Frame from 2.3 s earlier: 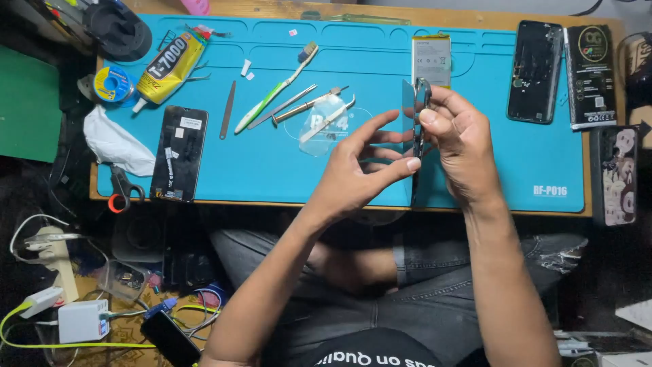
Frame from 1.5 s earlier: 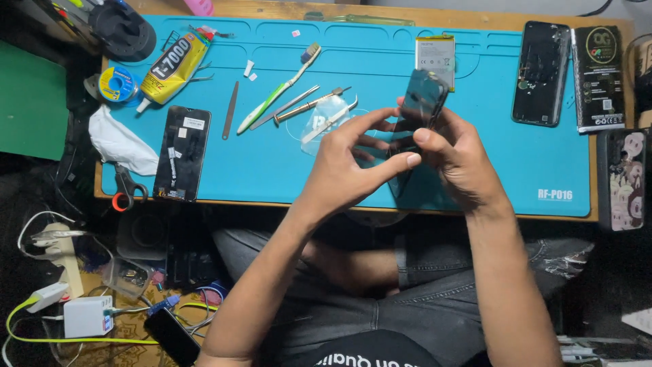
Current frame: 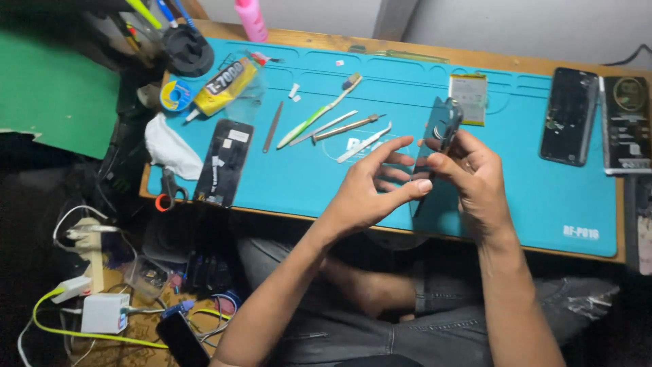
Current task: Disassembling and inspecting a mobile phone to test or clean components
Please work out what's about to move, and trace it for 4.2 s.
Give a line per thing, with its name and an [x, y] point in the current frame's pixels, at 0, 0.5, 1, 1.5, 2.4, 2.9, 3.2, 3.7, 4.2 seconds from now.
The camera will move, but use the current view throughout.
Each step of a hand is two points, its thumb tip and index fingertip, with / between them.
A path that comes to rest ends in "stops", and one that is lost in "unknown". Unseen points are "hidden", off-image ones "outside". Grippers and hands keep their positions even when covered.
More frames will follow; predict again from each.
black and silver phone frame: [439, 153] [441, 163] [434, 159] [433, 157] [434, 156] [437, 155] [440, 155] [452, 155] [484, 151]
phone display panel with orange flex cable: [430, 149] [433, 159] [425, 154] [419, 152] [415, 153] [414, 152] [412, 153] [406, 154] [378, 156]
left hand: [427, 189]/[410, 143] [441, 190]/[432, 131] [429, 184]/[424, 138] [421, 181]/[415, 137] [418, 177]/[411, 139] [415, 177]/[409, 138] [416, 177]/[407, 137] [410, 177]/[397, 137] [389, 190]/[370, 137]
right hand: [426, 158]/[431, 135] [426, 164]/[433, 138] [421, 170]/[425, 137] [420, 169]/[426, 128] [422, 166]/[428, 126] [426, 166]/[430, 127] [430, 164]/[432, 130] [444, 162]/[443, 127] [487, 168]/[491, 116]

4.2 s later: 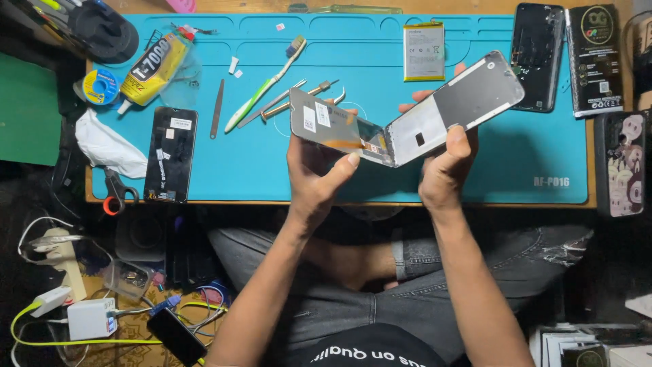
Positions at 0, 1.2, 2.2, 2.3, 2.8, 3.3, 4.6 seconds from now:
black and silver phone frame: [453, 110] [484, 124] [433, 117] [426, 120] [414, 123] [416, 123] [419, 127]
phone display panel with orange flex cable: [339, 127] [355, 147] [339, 145] [338, 152] [330, 157] [334, 156] [166, 166]
left hand: [355, 164]/[329, 107] [376, 156]/[380, 156] [345, 152]/[340, 130] [339, 148]/[340, 138] [324, 149]/[332, 153] [330, 151]/[327, 169] [167, 164]/[158, 135]
right hand: [457, 129]/[460, 69] [519, 145]/[498, 74] [480, 101]/[406, 76] [475, 93]/[402, 76] [454, 89]/[404, 85] [453, 106]/[407, 79] [446, 113]/[412, 77]

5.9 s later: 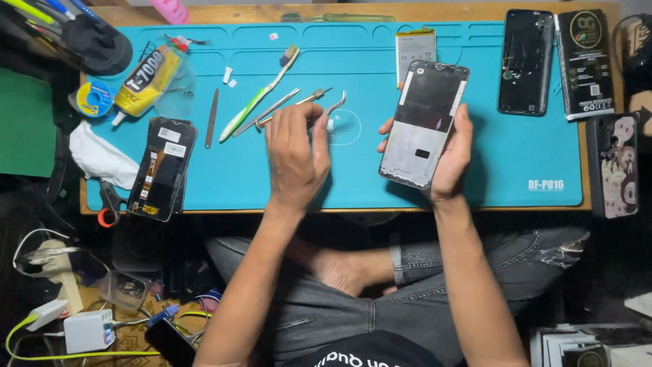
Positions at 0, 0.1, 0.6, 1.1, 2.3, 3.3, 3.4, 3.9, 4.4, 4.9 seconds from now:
black and silver phone frame: [424, 124] [423, 122] [420, 120] [428, 111] [429, 109] [433, 108] [432, 108] [424, 113] [416, 115] [409, 115]
curved metal tweezers: [328, 111] [330, 109] [350, 132] [359, 141] [365, 146] [369, 146] [369, 145] [368, 149] [363, 143] [366, 135]
left hand: [326, 115]/[324, 111] [324, 115]/[330, 107] [394, 152]/[364, 125] [367, 136]/[373, 132] [375, 147]/[380, 136] [377, 148]/[384, 136] [376, 148]/[382, 135] [377, 151]/[377, 139] [375, 147]/[374, 139] [367, 142]/[369, 130]
right hand: [476, 100]/[407, 90] [460, 103]/[414, 81] [470, 98]/[402, 83] [467, 103]/[422, 81] [469, 103]/[414, 91] [471, 103]/[418, 85] [468, 103]/[422, 82] [457, 103]/[412, 86] [449, 104]/[405, 87] [444, 105]/[410, 85]

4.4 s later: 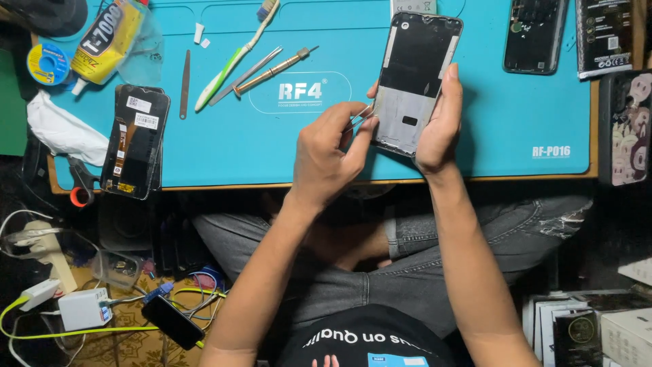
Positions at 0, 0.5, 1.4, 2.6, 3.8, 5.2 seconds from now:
curved metal tweezers: [357, 119] [360, 110] [368, 109] [340, 94] [316, 161] [348, 206]
left hand: [369, 124]/[367, 115] [360, 118]/[362, 105] [365, 121]/[370, 94] [352, 98]/[351, 90] [331, 166]/[339, 183] [365, 208]/[371, 205]
right hand: [453, 71]/[403, 52] [447, 73]/[409, 50] [452, 74]/[411, 45] [454, 70]/[405, 50] [466, 70]/[418, 46] [466, 69]/[416, 44]

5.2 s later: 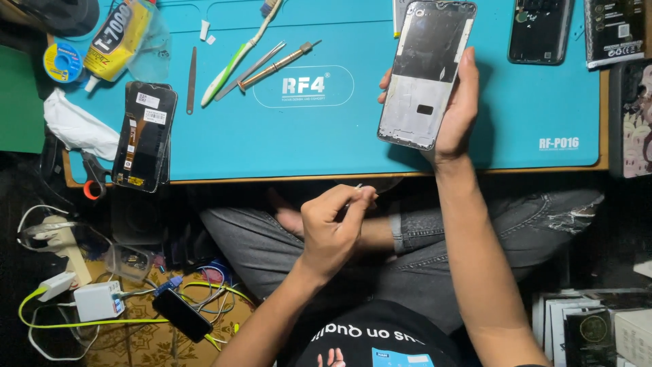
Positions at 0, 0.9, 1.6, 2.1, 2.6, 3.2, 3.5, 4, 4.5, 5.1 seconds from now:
curved metal tweezers: [350, 196] [315, 146] [305, 132] [331, 88] [318, 89] [302, 89] [347, 83] [345, 99] [347, 102] [343, 113]
left hand: [367, 198]/[373, 194] [307, 160]/[292, 101] [337, 145]/[326, 142] [320, 101]/[329, 63] [308, 115]/[323, 64] [304, 93]/[316, 86] [347, 87]/[356, 77] [352, 100]/[359, 96] [349, 103]/[358, 103] [378, 125]/[358, 107]
right hand: [466, 55]/[417, 34] [469, 51]/[421, 30] [474, 42]/[426, 33] [485, 43]/[418, 46] [482, 49]/[427, 33] [486, 46]/[418, 45] [477, 49]/[409, 52] [463, 54]/[411, 35] [466, 54]/[410, 43] [466, 58]/[400, 48]

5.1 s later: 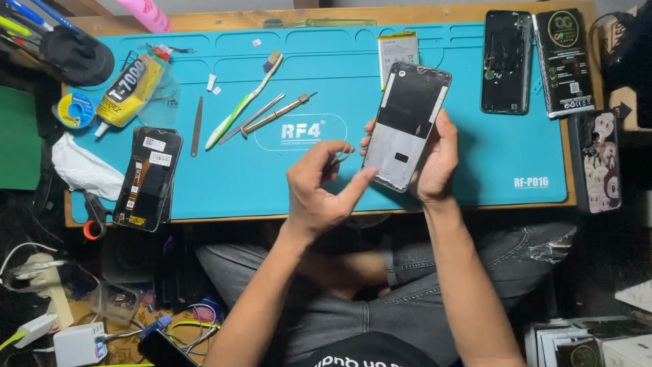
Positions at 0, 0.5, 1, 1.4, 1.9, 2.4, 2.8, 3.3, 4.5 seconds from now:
black and silver phone frame: [405, 127] [382, 103] [393, 110] [417, 119] [387, 159] [380, 164] [379, 139] [383, 135] [391, 129]
curved metal tweezers: [339, 157] [329, 161] [353, 184] [373, 178] [337, 192] [312, 169] [305, 162] [310, 161] [321, 146]
left hand: [371, 167]/[353, 152] [345, 157]/[350, 147] [367, 166]/[370, 150] [372, 172]/[382, 167] [337, 191]/[341, 183] [313, 186]/[317, 163] [309, 168]/[309, 153] [319, 162]/[317, 155] [324, 156]/[328, 141]
right hand: [444, 112]/[388, 102] [407, 116]/[416, 77] [433, 118]/[417, 79] [476, 122]/[420, 76] [414, 153]/[408, 128] [389, 188]/[396, 139] [392, 159]/[400, 111] [400, 163]/[405, 109] [388, 163]/[429, 98]

